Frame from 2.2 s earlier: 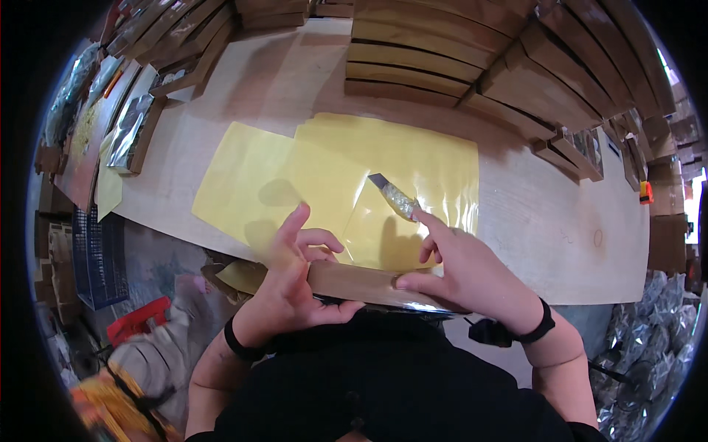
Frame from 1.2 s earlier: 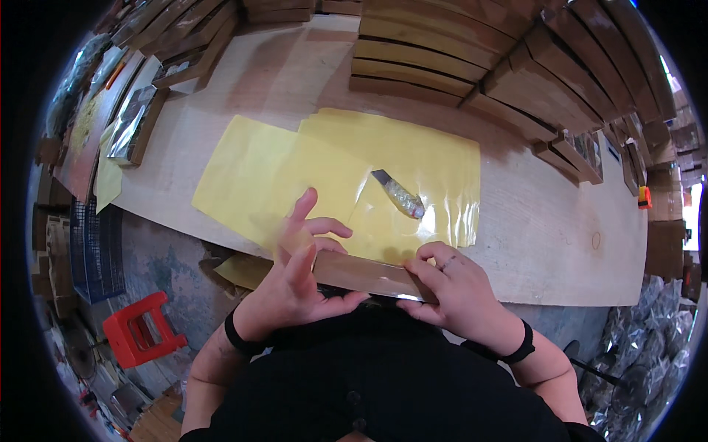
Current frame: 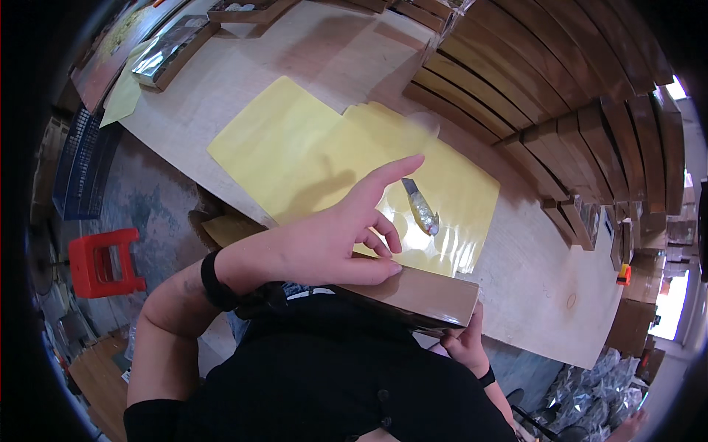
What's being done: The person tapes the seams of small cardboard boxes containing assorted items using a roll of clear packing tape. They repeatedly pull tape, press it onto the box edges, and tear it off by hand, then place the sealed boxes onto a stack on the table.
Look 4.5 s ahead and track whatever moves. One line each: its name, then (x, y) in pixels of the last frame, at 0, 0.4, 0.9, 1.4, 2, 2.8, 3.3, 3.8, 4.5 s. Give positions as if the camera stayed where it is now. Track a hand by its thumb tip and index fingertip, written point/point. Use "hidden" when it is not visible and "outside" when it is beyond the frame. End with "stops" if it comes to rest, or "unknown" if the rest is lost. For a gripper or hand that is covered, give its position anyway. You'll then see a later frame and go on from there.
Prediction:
small cardboard box with clear lid: (412, 296) (405, 289) (400, 286) (396, 285) (407, 284) (373, 319) (409, 290) (407, 309) (380, 302)
clear round sticker: (420, 133) (402, 121) (384, 72) (364, 102) (368, 100) hidden hidden (304, 192) hidden
left hand: (393, 271)/(411, 160) (399, 244)/(389, 142) (393, 225)/(374, 92) (386, 233)/(362, 125) (388, 259)/(380, 126) (375, 290)/(384, 188) (323, 290)/(323, 160) (352, 337)/(365, 224) (365, 278)/(418, 198)
right hand: (436, 344)/(450, 302) (435, 343)/(450, 299) (435, 342)/(449, 297) (435, 341)/(449, 299) (436, 338)/(449, 295) (416, 360)/(432, 314) (427, 333)/(432, 295) (418, 344)/(439, 263) (403, 329)/(432, 294)

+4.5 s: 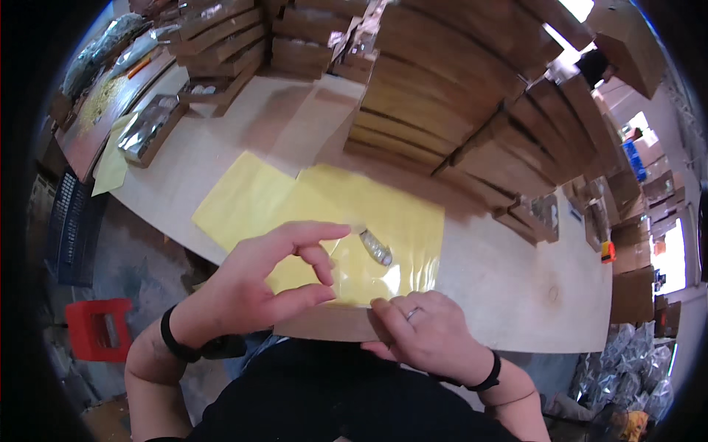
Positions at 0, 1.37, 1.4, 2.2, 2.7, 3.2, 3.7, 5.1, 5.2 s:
small cardboard box with clear lid: (343, 324) (359, 328) (359, 326) (340, 321) (338, 327) (340, 326) (339, 323) (366, 324) (367, 325)
left hand: (318, 298)/(339, 229) (341, 309)/(304, 183) (343, 306)/(302, 181) (284, 241)/(279, 195) (285, 258)/(281, 208) (276, 234)/(290, 215) (278, 252)/(284, 213) (364, 336)/(352, 306) (361, 340)/(354, 297)
right hand: (369, 345)/(385, 308) (371, 360)/(382, 320) (374, 362)/(383, 319) (374, 351)/(385, 319) (376, 359)/(375, 319) (376, 356)/(382, 318) (375, 350)/(385, 313) (398, 321)/(383, 287) (399, 321)/(383, 287)

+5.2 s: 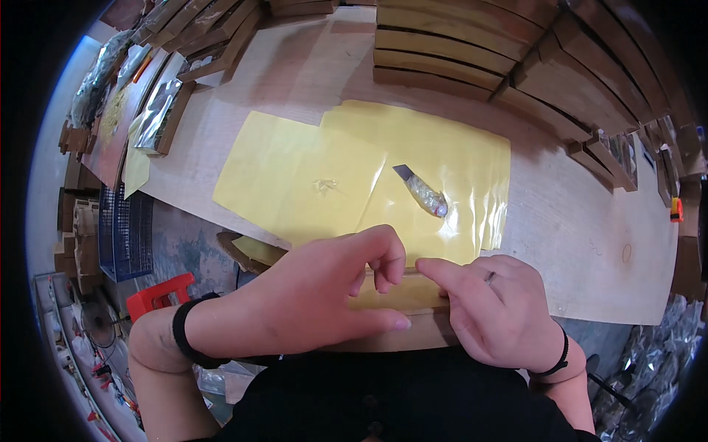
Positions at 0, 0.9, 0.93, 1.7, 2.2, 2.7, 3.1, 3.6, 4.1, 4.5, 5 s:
small cardboard box with clear lid: (404, 314) (419, 312) (418, 312) (379, 296) (413, 327) (425, 307) stops
blade with tape-wrapped handle: (421, 191) (421, 191) (421, 191) (421, 191) (421, 191) (408, 170) (425, 166) (334, 155) (347, 144) (348, 142) (353, 137)
empty yellow backing sheet: (290, 182) (290, 182) (290, 182) (290, 182) (290, 182) (287, 178) (276, 263) (255, 248) hidden hidden hidden
yellow sheet of clear round stickers: (420, 199) (420, 199) (420, 199) (420, 199) (420, 199) (405, 188) (383, 188) stops
left hand: (398, 330)/(392, 272) (373, 350)/(371, 307) (373, 349)/(372, 308) (368, 324)/(352, 262) (364, 335)/(393, 312) (314, 241)/(291, 202) (265, 294)/(264, 271) (322, 254)/(325, 240) (312, 180)/(317, 156) (327, 161)/(329, 132) (269, 175)/(271, 164)
right hand: (450, 301)/(427, 263) (393, 265)/(373, 236) (391, 265)/(369, 230) (417, 330)/(429, 266) (459, 337)/(462, 307) (423, 202)/(423, 159) (446, 183)/(444, 163) (366, 158)/(355, 149) (366, 147)/(360, 139) (364, 147)/(361, 139) (365, 141)/(363, 131)

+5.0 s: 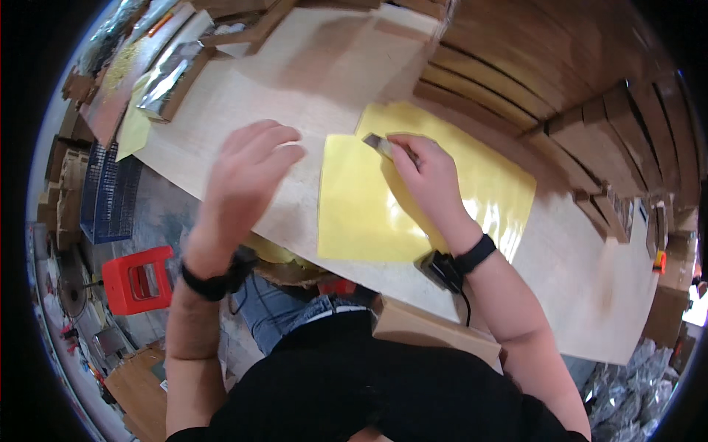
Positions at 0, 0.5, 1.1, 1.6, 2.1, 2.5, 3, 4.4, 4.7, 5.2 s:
small cardboard box with clear lid: (437, 333) (437, 333) (432, 334) (419, 329) (420, 323) (424, 325) (409, 320) (619, 200) (635, 217) (635, 217)
left hand: (290, 171)/(296, 159) (361, 319)/(358, 311) (435, 334)/(429, 306) (441, 309)/(434, 300) (457, 314)/(447, 318) (441, 331)/(443, 309) (430, 303)/(425, 279) (293, 234)/(291, 219) (296, 225)/(299, 210) (319, 226)/(315, 209)
right hand: (394, 153)/(392, 142) (476, 363)/(471, 321) (435, 354)/(468, 333) (435, 353)/(466, 332) (433, 350)/(465, 329) (431, 349)/(466, 329) (431, 353)/(474, 313) (631, 213)/(629, 209) (675, 237)/(675, 233) (574, 233)/(598, 209)

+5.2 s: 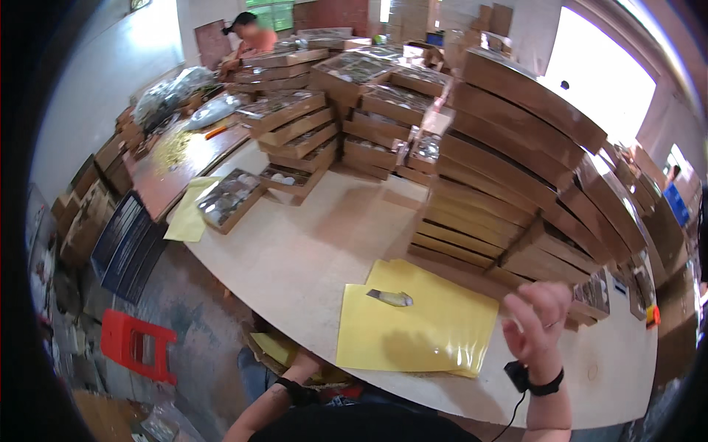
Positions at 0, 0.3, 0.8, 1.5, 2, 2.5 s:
left hand: (330, 348)/(328, 335) (331, 353)/(332, 340) (325, 365)/(331, 351) (325, 383)/(324, 382) (331, 385)/(324, 387) (221, 214)/(216, 216)
right hand: (504, 321)/(514, 301) (424, 354)/(420, 342) (417, 359)/(416, 350) (409, 365)/(408, 357) (411, 369)/(412, 361) (415, 368)/(412, 358)

